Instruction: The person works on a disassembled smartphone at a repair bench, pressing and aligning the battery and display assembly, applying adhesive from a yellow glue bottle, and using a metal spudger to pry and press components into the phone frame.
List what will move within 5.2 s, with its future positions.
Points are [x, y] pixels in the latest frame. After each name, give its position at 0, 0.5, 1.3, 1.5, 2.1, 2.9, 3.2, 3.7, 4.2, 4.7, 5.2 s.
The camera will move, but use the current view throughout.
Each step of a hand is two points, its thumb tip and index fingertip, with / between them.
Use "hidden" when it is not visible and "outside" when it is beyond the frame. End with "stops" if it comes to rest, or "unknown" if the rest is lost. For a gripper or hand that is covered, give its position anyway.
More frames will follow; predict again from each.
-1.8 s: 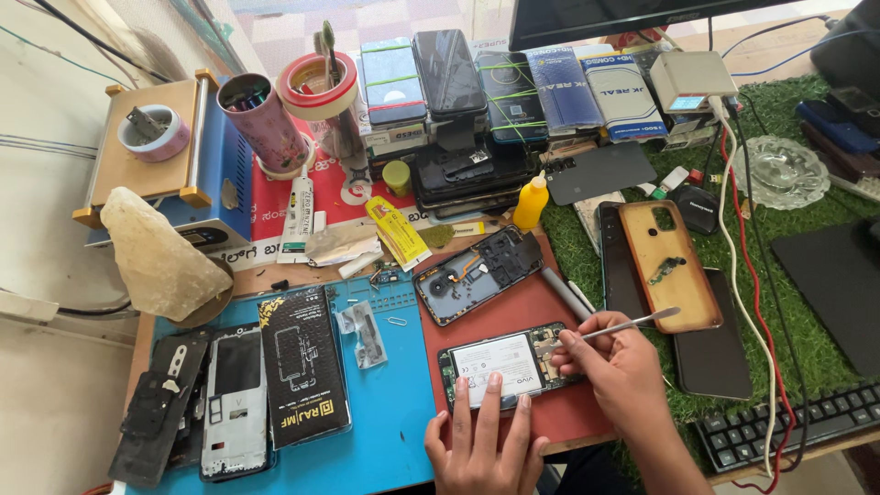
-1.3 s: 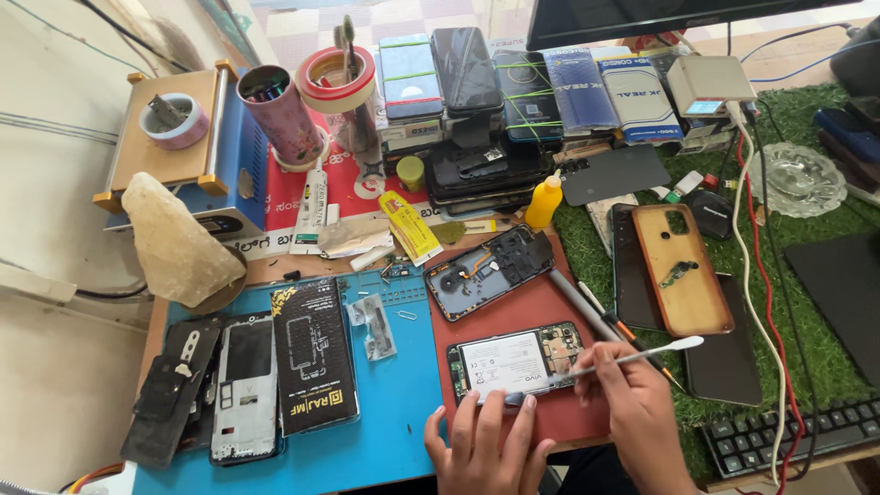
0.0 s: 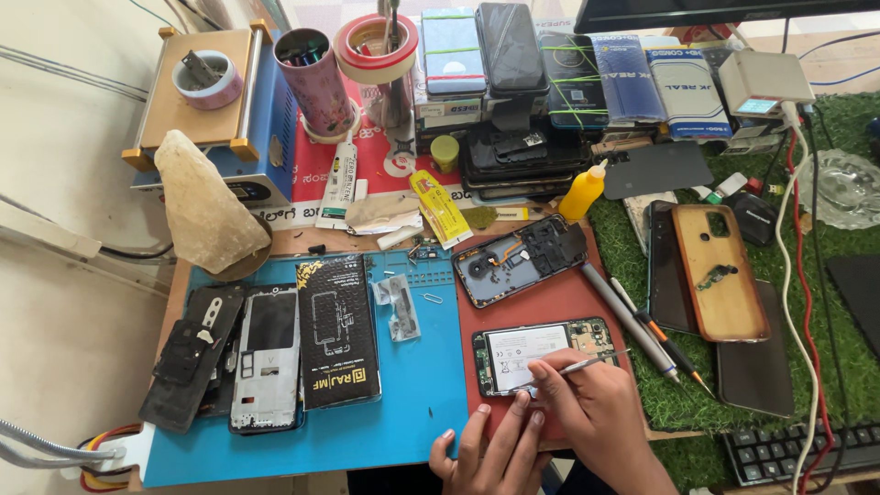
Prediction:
metal spudger: [560, 374] [562, 399] [626, 430] [651, 430] [621, 439] [586, 420] [585, 399] [570, 399] [560, 477] [615, 434] [584, 381]
left hand: [543, 441]/[531, 412] [543, 441]/[529, 416] [512, 404]/[485, 372] [514, 399]/[485, 345] [512, 410]/[492, 362] [507, 408]/[491, 374] [509, 410]/[493, 376] [508, 410]/[492, 374] [508, 410]/[485, 372] [508, 412]/[487, 374] [511, 420]/[493, 384]
right hand: [539, 368]/[539, 367] [530, 393]/[533, 390] [644, 423]/[612, 400] [634, 423]/[617, 413] [586, 423]/[569, 409] [555, 408]/[548, 402] [555, 394]/[548, 392] [540, 395]/[540, 395] [532, 440]/[539, 428] [576, 411]/[567, 407] [554, 378]/[552, 391]

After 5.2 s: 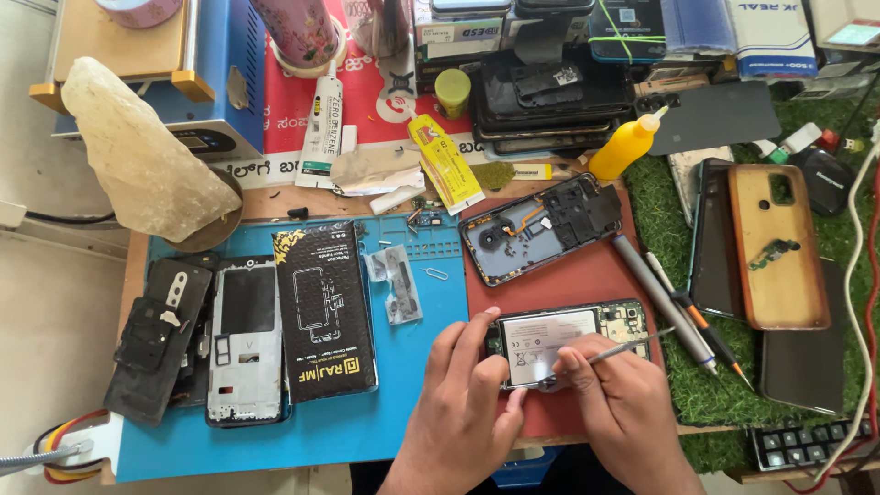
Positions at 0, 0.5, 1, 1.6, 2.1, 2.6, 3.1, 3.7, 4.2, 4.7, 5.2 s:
metal spudger: [600, 357] [604, 389] [590, 456] [611, 380] [619, 420] [589, 457] [626, 424] [613, 427] [563, 468] [577, 464] [595, 440]
opened smartphone with exposed circuit board: [569, 341] [573, 346] [570, 344] [570, 345] [572, 347] [571, 345] [571, 345] [553, 327] stops
left hand: [517, 395]/[502, 363] [520, 400]/[501, 365] [518, 393]/[497, 367] [518, 393]/[500, 367] [518, 398]/[499, 370] [518, 396]/[496, 367] [520, 393]/[493, 363] [555, 407]/[500, 363] [534, 418]/[487, 380] stops
right hand: [566, 354]/[562, 366] [572, 378]/[569, 379] [561, 417]/[566, 407] [578, 366]/[570, 373] [572, 389]/[571, 385] [561, 419]/[565, 410] [576, 395]/[568, 392] [565, 397]/[570, 391] [534, 420]/[547, 414] [549, 423]/[557, 415] [563, 408]/[566, 403]

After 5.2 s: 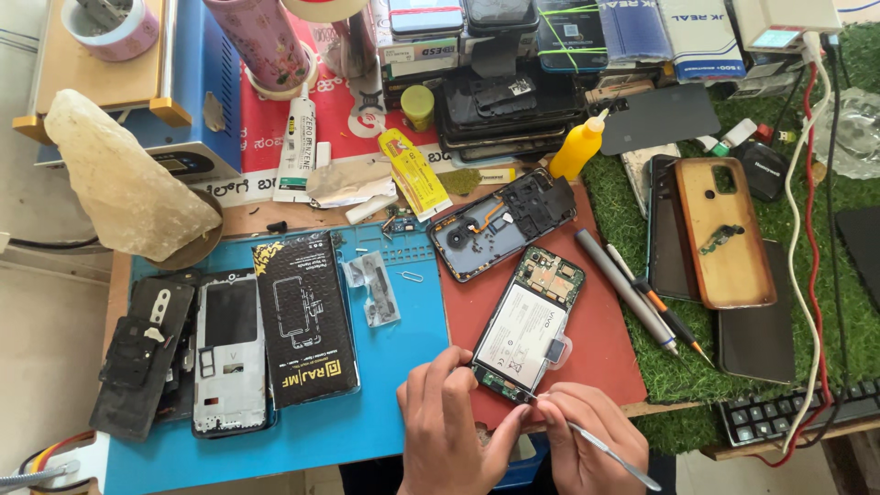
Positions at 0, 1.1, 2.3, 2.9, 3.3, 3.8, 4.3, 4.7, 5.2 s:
metal spudger: [577, 430] [537, 460] [631, 400] [605, 413] [580, 365] [573, 401] [593, 446] [616, 413] [582, 376]
left hand: [519, 411]/[472, 376] [511, 409]/[477, 340] [521, 385]/[488, 330] [520, 399]/[491, 329] [522, 392]/[496, 330] [523, 395]/[494, 347] [522, 398]/[495, 346] [522, 396]/[495, 356] [512, 406]/[500, 354]
right hand: [546, 402]/[549, 397] [515, 429]/[524, 416] [600, 370]/[592, 352] [565, 397]/[552, 382] [552, 370]/[549, 375] [543, 394]/[540, 380] [558, 414]/[559, 400] [575, 395]/[562, 384] [546, 379]/[540, 379]

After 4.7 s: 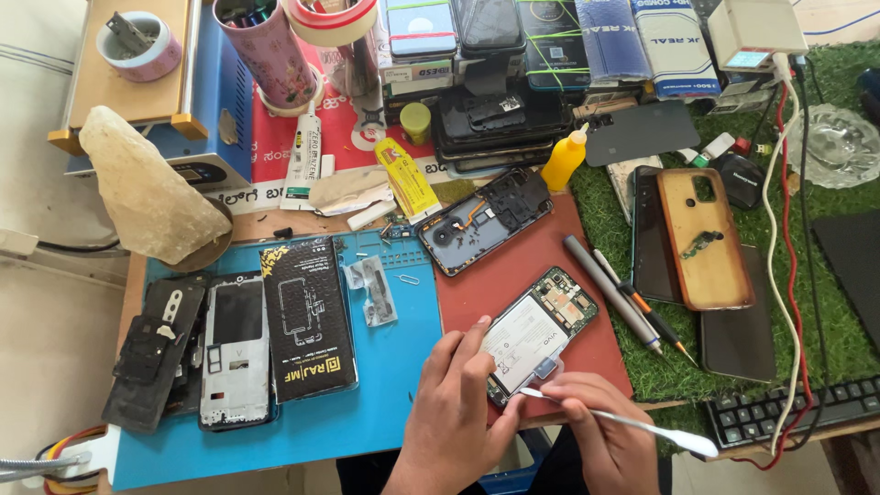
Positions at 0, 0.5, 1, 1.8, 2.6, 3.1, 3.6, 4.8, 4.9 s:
metal spudger: [609, 417] [575, 380] [557, 381] [566, 429] [544, 461] [544, 461] [534, 462] [515, 461] [513, 460]
left hand: [517, 400]/[490, 359] [507, 410]/[494, 357] [509, 408]/[494, 359] [511, 410]/[493, 359] [504, 414]/[488, 364] [505, 396]/[480, 361] [490, 399]/[486, 352] stops
right hand: [569, 400]/[557, 389] [540, 383]/[535, 383] [533, 390]/[528, 385] [527, 417]/[526, 399] [524, 433]/[526, 420] [519, 430]/[524, 413] [511, 432]/[515, 411] [500, 424]/[503, 404] [499, 421]/[502, 401]

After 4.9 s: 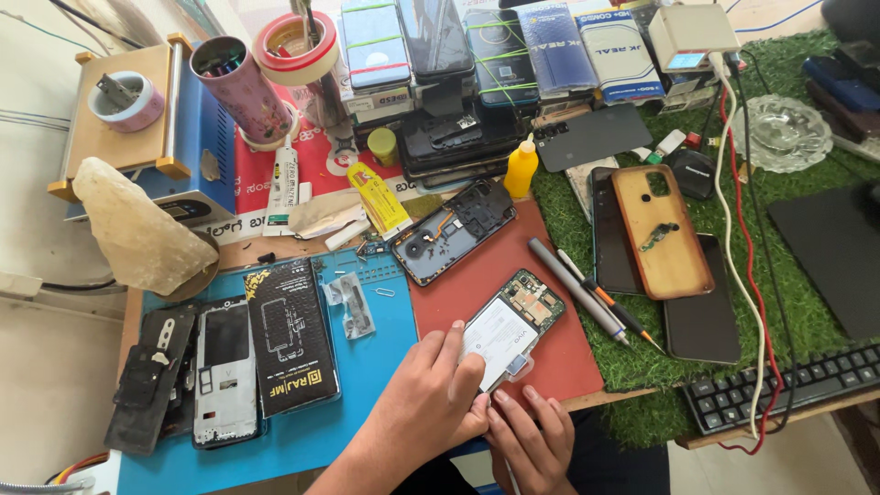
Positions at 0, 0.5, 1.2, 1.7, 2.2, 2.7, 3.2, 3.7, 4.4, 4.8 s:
metal spudger: [509, 465] [525, 459] [579, 434] [539, 419] [531, 417] [530, 421] [527, 419] stops
white phone battery: [496, 344] [494, 341] [493, 339] [489, 338] [487, 338] [488, 339] [486, 339] [484, 337] [482, 338] [478, 332]
left hand: [481, 402]/[468, 363] [485, 401]/[464, 355] [520, 381]/[503, 342] [507, 371]/[500, 342] [499, 368]/[497, 345] [500, 370]/[498, 347] [498, 369]/[498, 342] [498, 370]/[498, 345] [501, 369]/[497, 345] [486, 347]/[485, 333]
right hand: [493, 427]/[494, 407] [496, 429]/[498, 404] [551, 407]/[549, 385] [533, 404]/[525, 381] [525, 405]/[525, 386] [523, 410]/[523, 388] [521, 410]/[521, 386] [518, 412]/[519, 382] [513, 410]/[516, 384] [512, 407]/[515, 386]

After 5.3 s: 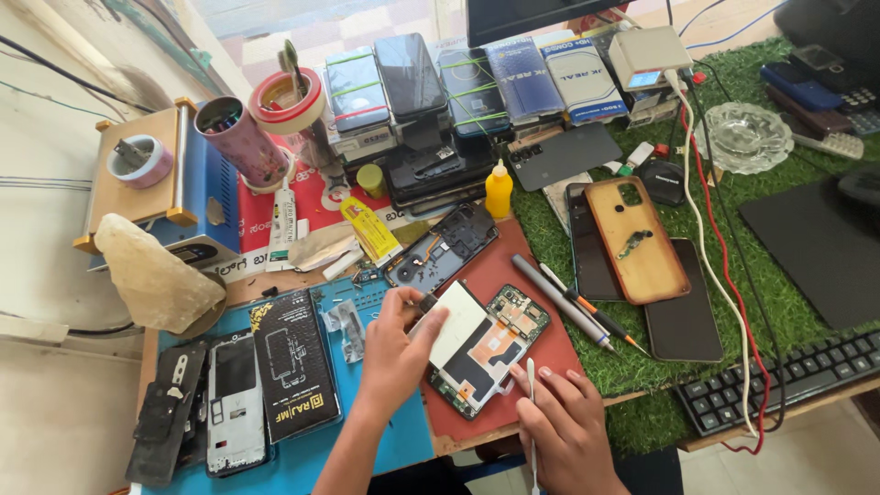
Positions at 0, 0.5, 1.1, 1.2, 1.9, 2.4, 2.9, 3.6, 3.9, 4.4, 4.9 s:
metal spudger: [533, 433] [536, 430] [521, 414] [508, 412] [511, 410] [513, 417] [516, 416] [524, 392] [525, 387] [521, 388] [545, 375]
white phone battery: [448, 325] [449, 322] [451, 322] [451, 321] [453, 326] [454, 326] [454, 325] [455, 326] [467, 333] [461, 326] [454, 325]
left hand: [443, 310]/[422, 297] [451, 328]/[422, 280] [452, 326]/[429, 290] [453, 326]/[426, 292] [458, 340]/[431, 306] [458, 340]/[433, 306] [460, 338]/[434, 304] [461, 340]/[428, 300] [475, 349]/[453, 315] [458, 332]/[447, 333] [450, 328]/[439, 331]
right hand: [523, 419]/[524, 402] [528, 415]/[527, 401] [497, 399]/[504, 382] [483, 402]/[490, 378] [479, 405]/[500, 387] [479, 421]/[499, 387] [477, 422]/[502, 375] [480, 417]/[514, 370] [489, 398]/[511, 352] [483, 396]/[515, 339] [487, 398]/[542, 347]

